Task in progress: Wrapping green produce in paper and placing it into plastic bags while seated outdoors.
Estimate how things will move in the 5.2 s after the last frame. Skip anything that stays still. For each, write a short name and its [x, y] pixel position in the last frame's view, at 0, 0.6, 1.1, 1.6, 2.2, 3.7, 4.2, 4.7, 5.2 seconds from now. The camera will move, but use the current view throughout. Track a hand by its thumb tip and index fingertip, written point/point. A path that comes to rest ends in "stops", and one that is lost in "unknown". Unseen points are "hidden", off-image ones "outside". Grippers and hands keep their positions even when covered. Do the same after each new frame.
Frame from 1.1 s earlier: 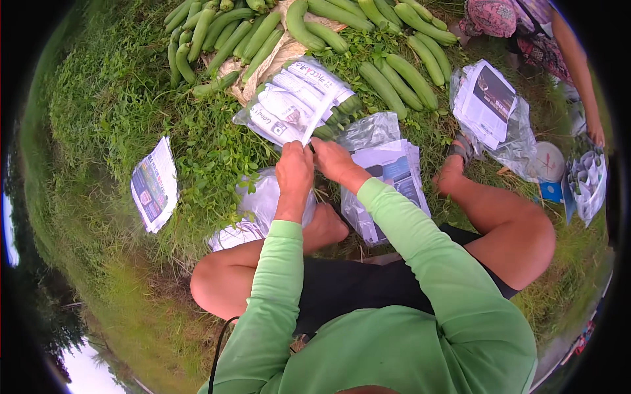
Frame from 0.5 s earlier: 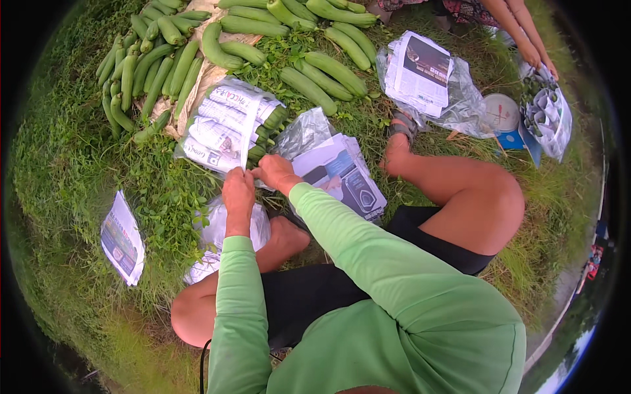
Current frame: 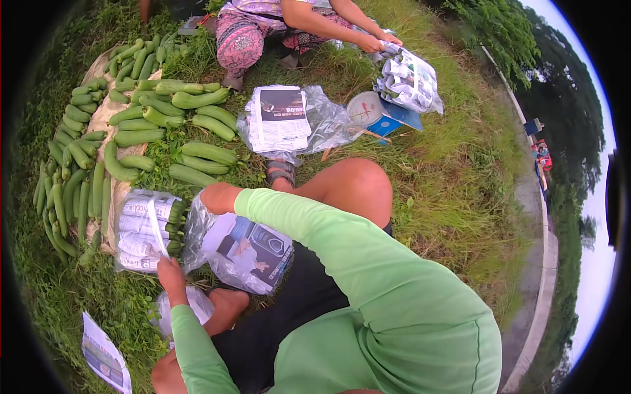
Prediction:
plastic bag of newspaper-wrapped green gourds: [148, 230] [158, 229] [158, 229] [160, 232] [155, 234] [155, 232] [151, 235] [202, 147] [379, 74]
left hand: [174, 257]/[169, 260] [135, 230]/[116, 214] [158, 206]/[146, 197] [158, 172]/[146, 166] [141, 192]/[131, 188] [182, 205]/[177, 189] [185, 187]/[179, 185] [203, 215]/[191, 207] [170, 231]/[164, 208]
right hand: [216, 207]/[215, 206] [199, 193]/[200, 184] [164, 236]/[157, 225] [166, 229]/[160, 218] [166, 229]/[162, 218] [162, 229]/[157, 229] [139, 222]/[129, 232] [214, 106]/[190, 115] [406, 33]/[393, 30]

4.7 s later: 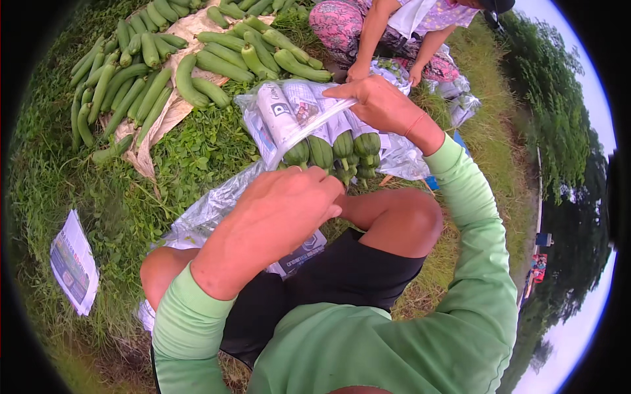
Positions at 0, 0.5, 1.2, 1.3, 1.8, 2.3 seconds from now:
plastic bag of newspaper-wrapped green gourds: [311, 126] [466, 142] [466, 163] stops
left hand: [335, 213]/[323, 198] [262, 201]/[264, 172] [271, 203]/[274, 179] [273, 209]/[277, 184] [279, 221]/[284, 191] [287, 223]/[294, 193]
right hand: [356, 102]/[329, 94] [501, 122]/[493, 114] [485, 157]/[486, 155] [483, 157]/[487, 155] [482, 151]/[495, 145] [486, 174]/[497, 167]

